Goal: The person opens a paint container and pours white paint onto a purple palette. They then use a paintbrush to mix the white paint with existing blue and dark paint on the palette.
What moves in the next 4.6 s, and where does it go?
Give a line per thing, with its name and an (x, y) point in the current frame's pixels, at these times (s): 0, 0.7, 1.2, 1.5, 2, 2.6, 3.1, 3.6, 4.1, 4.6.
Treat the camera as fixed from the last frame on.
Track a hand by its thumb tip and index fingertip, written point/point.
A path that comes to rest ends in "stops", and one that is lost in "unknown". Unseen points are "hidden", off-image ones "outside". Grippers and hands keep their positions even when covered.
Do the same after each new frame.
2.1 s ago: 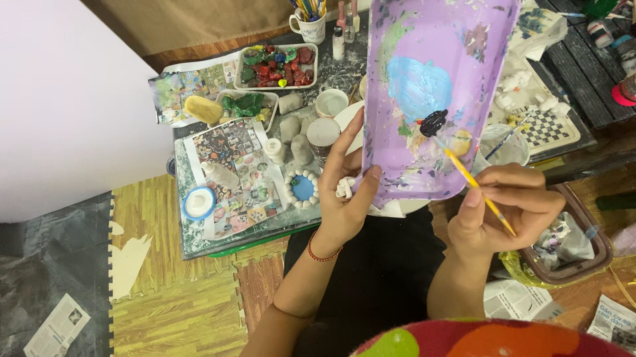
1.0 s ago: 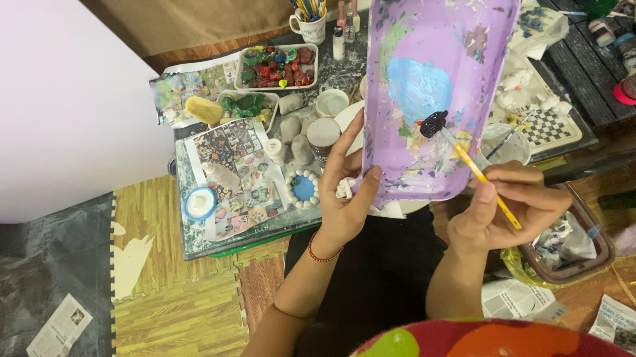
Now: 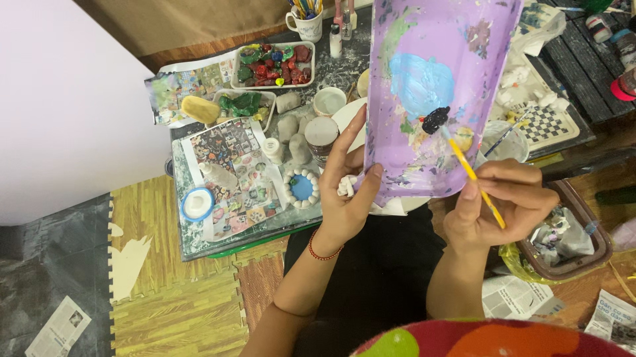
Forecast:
yellow paintbrush: (471, 175) (463, 184) (470, 173) (469, 173) (463, 183) (471, 180) (472, 174) (464, 179) (461, 185) (459, 183)

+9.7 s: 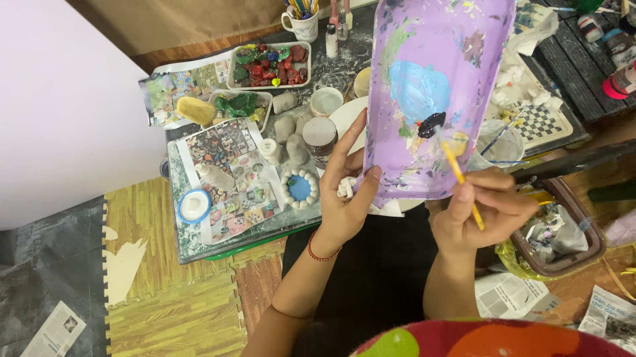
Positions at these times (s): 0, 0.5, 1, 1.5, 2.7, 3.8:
purple palette tray: (436, 96) (431, 98) (432, 96) (429, 88) (421, 163) (400, 177)
yellow paintbrush: (459, 177) (462, 179) (463, 182) (446, 164) (458, 189) (429, 209)
crumpled white tissue: (346, 187) (343, 188) (344, 188) (346, 172) (352, 204) hidden
left hand: (378, 169)/(361, 116) (375, 169)/(356, 119) (375, 170)/(357, 120) (376, 156)/(359, 106) (376, 196)/(375, 159) (390, 233)/(370, 177)
right hand: (467, 187)/(489, 197) (467, 192)/(492, 199) (461, 191)/(487, 201) (438, 173)/(457, 171) (463, 197)/(473, 197) (436, 210)/(443, 212)

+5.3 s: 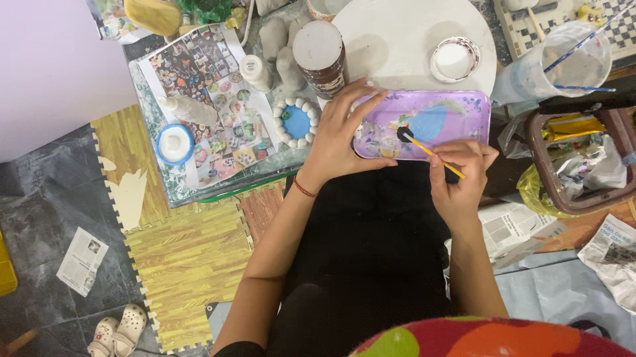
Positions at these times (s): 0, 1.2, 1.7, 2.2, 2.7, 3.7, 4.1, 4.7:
crumpled white tissue: hidden hidden hidden hidden hidden (309, 139) (288, 133) hidden
left hand: (396, 164)/(384, 94) (397, 163)/(386, 95) (398, 162)/(386, 95) (399, 161)/(387, 95) (397, 160)/(385, 100) (310, 137)/(298, 140) (301, 119)/(298, 120) (346, 89)/(307, 59)
right hand: (434, 155)/(446, 158) (442, 154)/(456, 159) (442, 154)/(456, 159) (439, 152)/(452, 156) (435, 157)/(449, 161) (432, 161)/(445, 164) (433, 166)/(454, 164) (354, 80)/(361, 10)

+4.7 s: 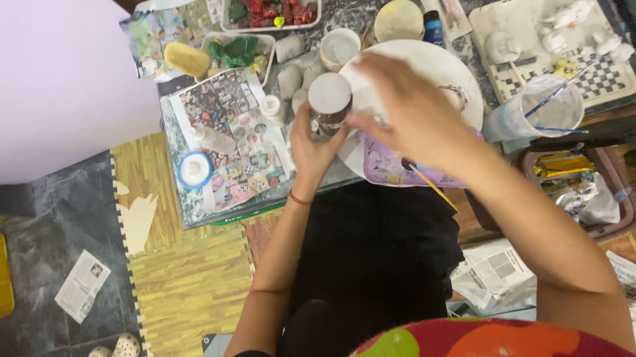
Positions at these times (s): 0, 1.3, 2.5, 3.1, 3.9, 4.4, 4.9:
brown paint bottle: (330, 105) (381, 110) (357, 141) (374, 123) (386, 70) (390, 96) (383, 109)
white paint-stained lid: (454, 97) (418, 96) (394, 128) (401, 84) (403, 59) (404, 42) (403, 44)
left hand: (350, 122)/(316, 96) (388, 133)/(378, 77) (369, 168)/(379, 109) (387, 152)/(394, 96) (408, 93)/(377, 22) (401, 113)/(402, 49) (403, 122)/(400, 61)
right hand: (358, 115)/(363, 60) (432, 129)/(406, 73) (377, 143)/(385, 88) (392, 101)/(398, 76) (387, 15)/outside (407, 46)/(404, 10) (389, 65)/(382, 42)

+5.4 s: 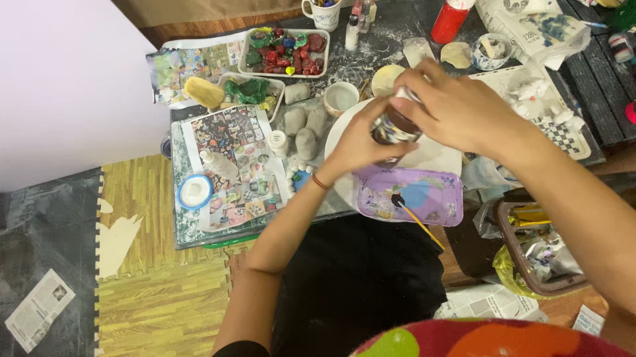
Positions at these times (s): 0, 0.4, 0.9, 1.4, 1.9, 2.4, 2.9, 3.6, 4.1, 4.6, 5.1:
brown paint bottle: (396, 129) (408, 132) (403, 130) (402, 130) (397, 42) (362, 35) (348, 37) (345, 51) stops
white paint-stained lid: (409, 99) (417, 104) (427, 112) (428, 118) (417, 39) (365, 25) (347, 24) (337, 27) (337, 27) hidden hidden
crumpled white tissue: hidden hidden hidden hidden hidden (347, 37) (325, 76) (318, 81) stops
small white paint bottle: (279, 144) (279, 144) (279, 144) (279, 144) (279, 144) (279, 144) (279, 144) (288, 117) (295, 134) (377, 161) (411, 133)
small white bottle cap: (277, 139) (277, 139) (277, 139) (277, 139) hidden hidden hidden hidden (285, 128) (362, 154) (392, 125)
left hand: (414, 150)/(405, 101) (415, 154)/(408, 100) (408, 155)/(404, 99) (407, 153)/(405, 97) (390, 72)/(399, 10) (347, 44)/(347, 14) (327, 67)/(315, 58) (295, 119)/(285, 107) (306, 148)/(287, 124) (339, 128)/(343, 146) (393, 146)/(380, 126)
right hand: (401, 101)/(412, 81) (417, 98)/(438, 93) (409, 120)/(428, 95) (411, 117)/(427, 101) (408, 10)/(419, 36) (353, 38)/(375, 11) (339, 60)/(358, 19) (306, 104)/(307, 99) (311, 152)/(298, 117) (377, 176)/(374, 143) (398, 149)/(407, 124)

